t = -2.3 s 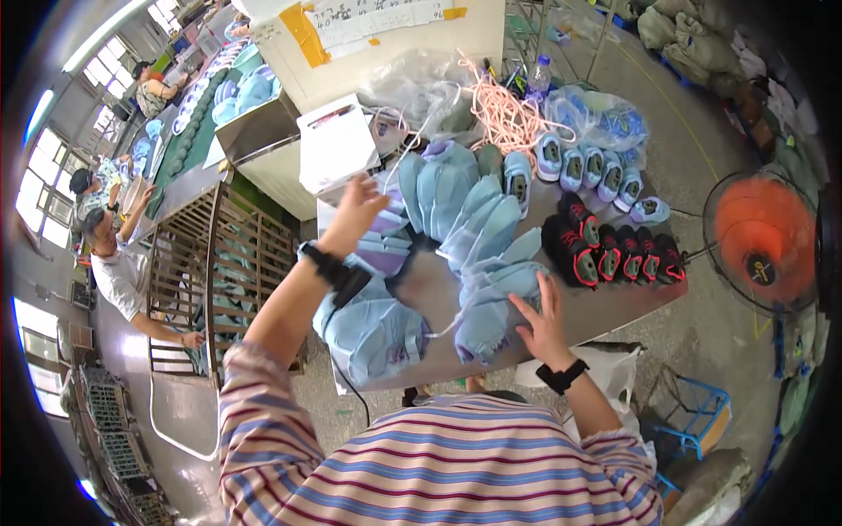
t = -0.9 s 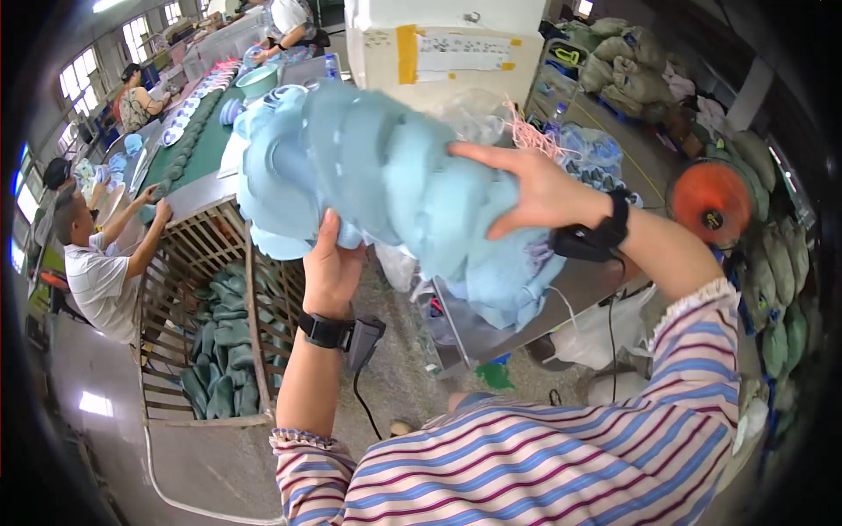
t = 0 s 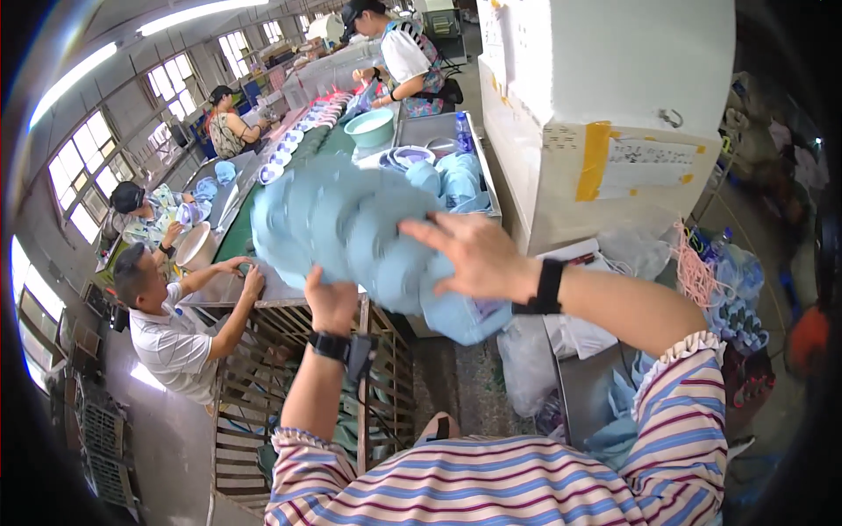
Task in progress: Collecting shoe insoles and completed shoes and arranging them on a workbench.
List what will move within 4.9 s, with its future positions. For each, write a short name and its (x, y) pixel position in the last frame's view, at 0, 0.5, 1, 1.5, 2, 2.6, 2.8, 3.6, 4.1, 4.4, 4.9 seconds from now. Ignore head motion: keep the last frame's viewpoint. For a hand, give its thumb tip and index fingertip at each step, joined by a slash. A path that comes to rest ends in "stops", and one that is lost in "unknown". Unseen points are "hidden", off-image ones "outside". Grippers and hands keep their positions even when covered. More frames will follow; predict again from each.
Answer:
stack of light blue shoe uppers: (375, 243) (409, 149) (434, 175) stops
strung bundle of blue and purple shoe uppers: (621, 414) (621, 414) (621, 414) (621, 414) (621, 414) (637, 415) (633, 421) (629, 427) (622, 436) stops
single light blue shoe upper: (673, 326) (673, 326) (673, 326) (673, 326) (677, 337) (674, 332) (693, 281) (717, 357) (711, 295) (708, 300) (713, 315)
left hand: (319, 264)/(332, 233) (386, 145)/(385, 142) (426, 143)/(427, 138) (606, 294)/(625, 287) (662, 317)/(663, 320) (654, 320)/(660, 323) (685, 272)/(689, 272) (704, 322)/(707, 323) (690, 303)/(694, 295) (687, 329)/(698, 313) (662, 362)/(660, 358)
right hand: (441, 287)/(409, 223) (433, 168)/(434, 132) (449, 214)/(443, 197) (684, 372)/(692, 352) (620, 514)/(670, 510) (611, 483)/(649, 492) (612, 483)/(649, 493) (614, 508)/(648, 498) outside/(623, 522) outside/(642, 518) (645, 492)/(649, 483)

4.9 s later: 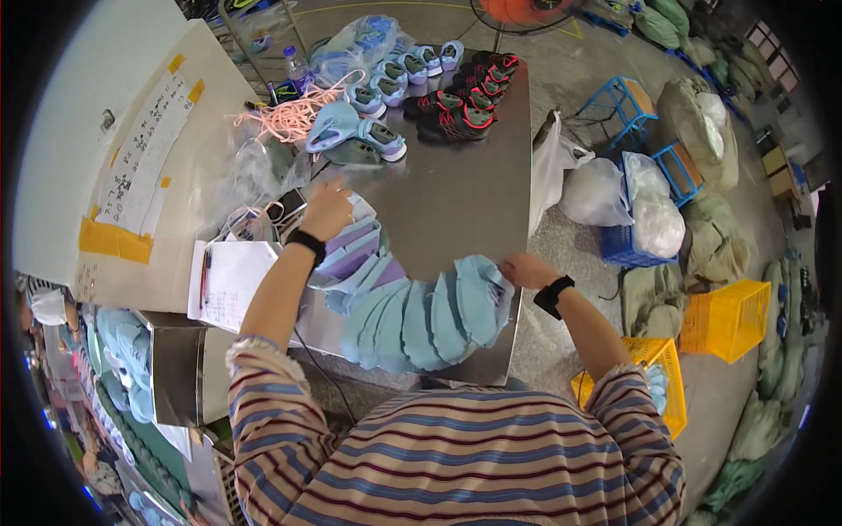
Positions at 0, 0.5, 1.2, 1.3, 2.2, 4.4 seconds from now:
strung bundle of blue and purple shoe uppers: (401, 302) (438, 381) outside outside outside hidden
white string: (503, 267) (533, 318) outside outside outside hidden
left hand: (346, 218)/(342, 217) (305, 431)/(325, 421) outside outside outside unknown
right hand: (507, 275)/(500, 264) (532, 278)/(531, 297) outside outside outside unknown

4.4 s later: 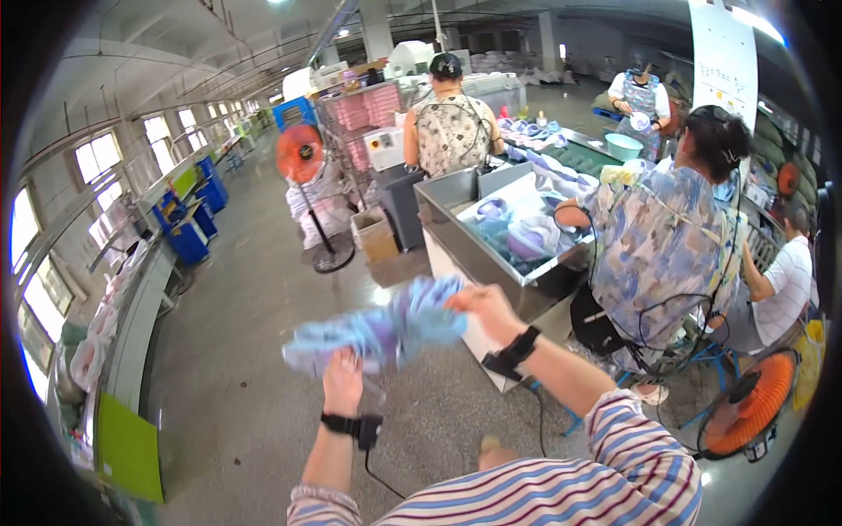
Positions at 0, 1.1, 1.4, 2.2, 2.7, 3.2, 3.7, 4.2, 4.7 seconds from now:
strung bundle of blue and purple shoe uppers: (382, 329) (522, 222) (522, 222) (522, 222) hidden hidden hidden hidden hidden
white string: hidden (503, 497) outside outside hidden hidden hidden hidden hidden
left hand: (337, 352)/(344, 349) (468, 233)/(469, 226) (459, 236)/(457, 232) (595, 504)/(593, 502) outside unknown
right hand: (460, 302)/(454, 307) (480, 497)/(483, 506) outside outside unknown

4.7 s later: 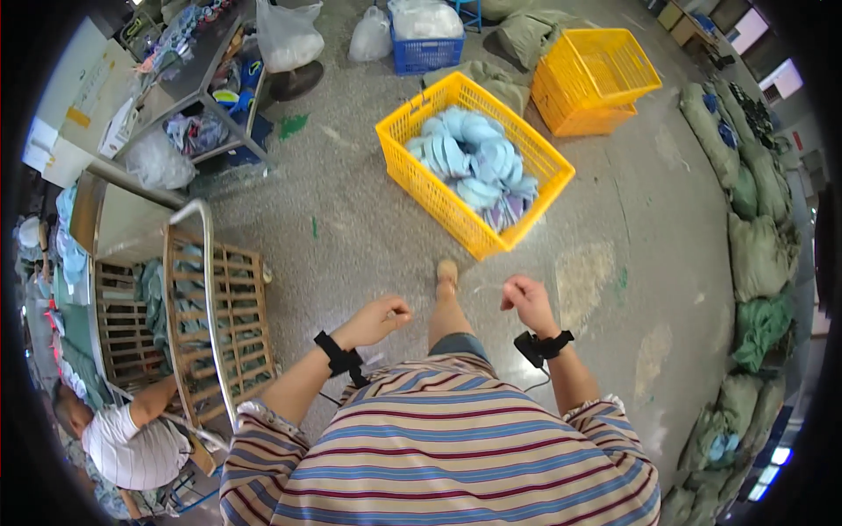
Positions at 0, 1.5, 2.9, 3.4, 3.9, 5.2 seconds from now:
stack of light blue shoe uppers: (489, 155) (486, 150) (183, 27) (194, 37) (192, 43) (181, 43)
strung bundle of blue and purple shoe uppers: (441, 151) (428, 157) (174, 62) (171, 63) (176, 69) (158, 75)
white string: hidden hidden (189, 113) (174, 110) (160, 107) (133, 100)
left hand: (407, 326)/(411, 307) (341, 250)/(345, 251) (194, 108)/(182, 116) (181, 76)/(167, 80) (182, 73)/(163, 80) (158, 69)/(154, 65)
right hand: (505, 286)/(503, 295) (458, 175)/(458, 166) (195, 66)/(194, 56) (209, 48)/(198, 47) (180, 71)/(189, 67) (167, 50)/(158, 52)

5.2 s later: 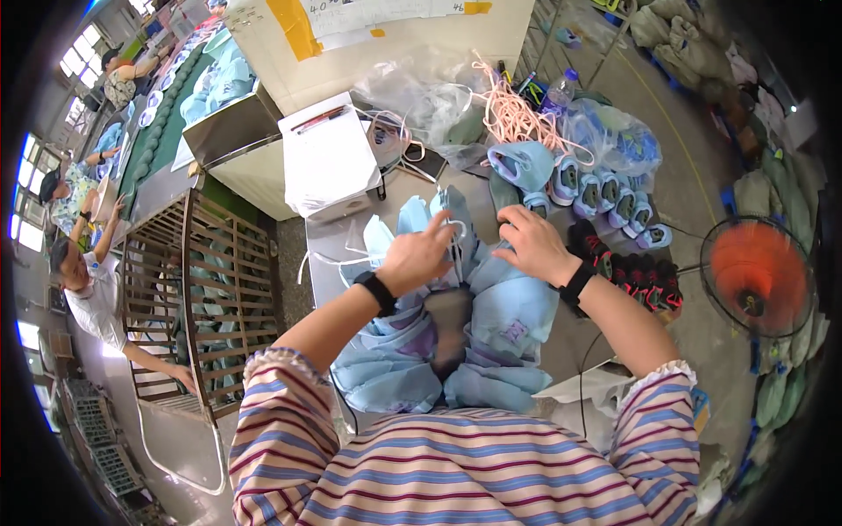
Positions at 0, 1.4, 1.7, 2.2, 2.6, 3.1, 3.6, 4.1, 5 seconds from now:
stack of light blue shoe uppers: (507, 316) (512, 313) (515, 314) (500, 302) (493, 305) (493, 305) (493, 305) (505, 287) (509, 294)
strung bundle of blue and purple shoe uppers: (395, 316) (388, 316) (388, 316) (392, 307) (392, 329) (371, 330) (384, 321) (378, 300) (378, 300)
white string: (329, 259) (334, 303) (336, 295) (326, 283) (304, 290) (301, 268) (330, 287) hidden hidden
left hand: (443, 260)/(457, 232) (416, 288)/(424, 275) (423, 284)/(423, 284) (437, 272)/(434, 275) (396, 229)/(405, 235) (395, 241)/(385, 233) (420, 258)/(411, 255) (445, 352)/(445, 332) (504, 241)/(472, 249)
right hand: (502, 256)/(496, 227) (464, 275)/(468, 262) (457, 267)/(455, 267) (498, 212)/(493, 222) (559, 191)/(549, 196) (385, 240)/(391, 245) (387, 160)/(384, 183) (505, 392)/(499, 358) (528, 357)/(558, 319)

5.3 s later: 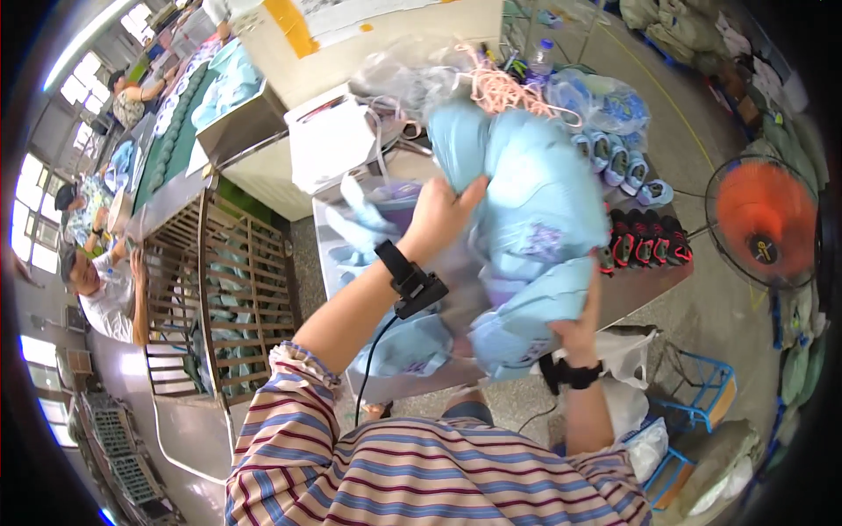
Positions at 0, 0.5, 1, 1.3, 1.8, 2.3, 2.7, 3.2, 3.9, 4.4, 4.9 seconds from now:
stack of light blue shoe uppers: (533, 230) (223, 215) (201, 132) (187, 93) (240, 91) (222, 76) stops
strung bundle of blue and purple shoe uppers: (388, 276) (388, 276) (388, 276) (388, 276) (388, 276) (388, 276) (388, 276) (399, 277) (166, 344) (135, 465) (153, 477)
white string: hidden hidden (194, 219) (183, 159) (211, 150) (260, 137) (326, 126) hidden hidden hidden hidden
left hand: (481, 185)/(465, 202) (171, 250)/(181, 268) (169, 155)/(177, 161) (159, 102)/(164, 105) (229, 86)/(225, 91) (188, 56)/(189, 48) (313, 137)/(324, 122) (406, 209)/(405, 205) (127, 333)/(132, 320) (137, 502)/(139, 497) (164, 510)/(167, 509)
right hand: (549, 321)/(588, 257) (229, 298)/(207, 188) (206, 156)/(198, 112) (197, 105)/(201, 72) (229, 102)/(226, 83) (190, 101)/(189, 85) (150, 91)/(158, 72) (488, 397)/(503, 381) (364, 389)/(380, 338) (113, 429)/(119, 436) (125, 454)/(130, 458)

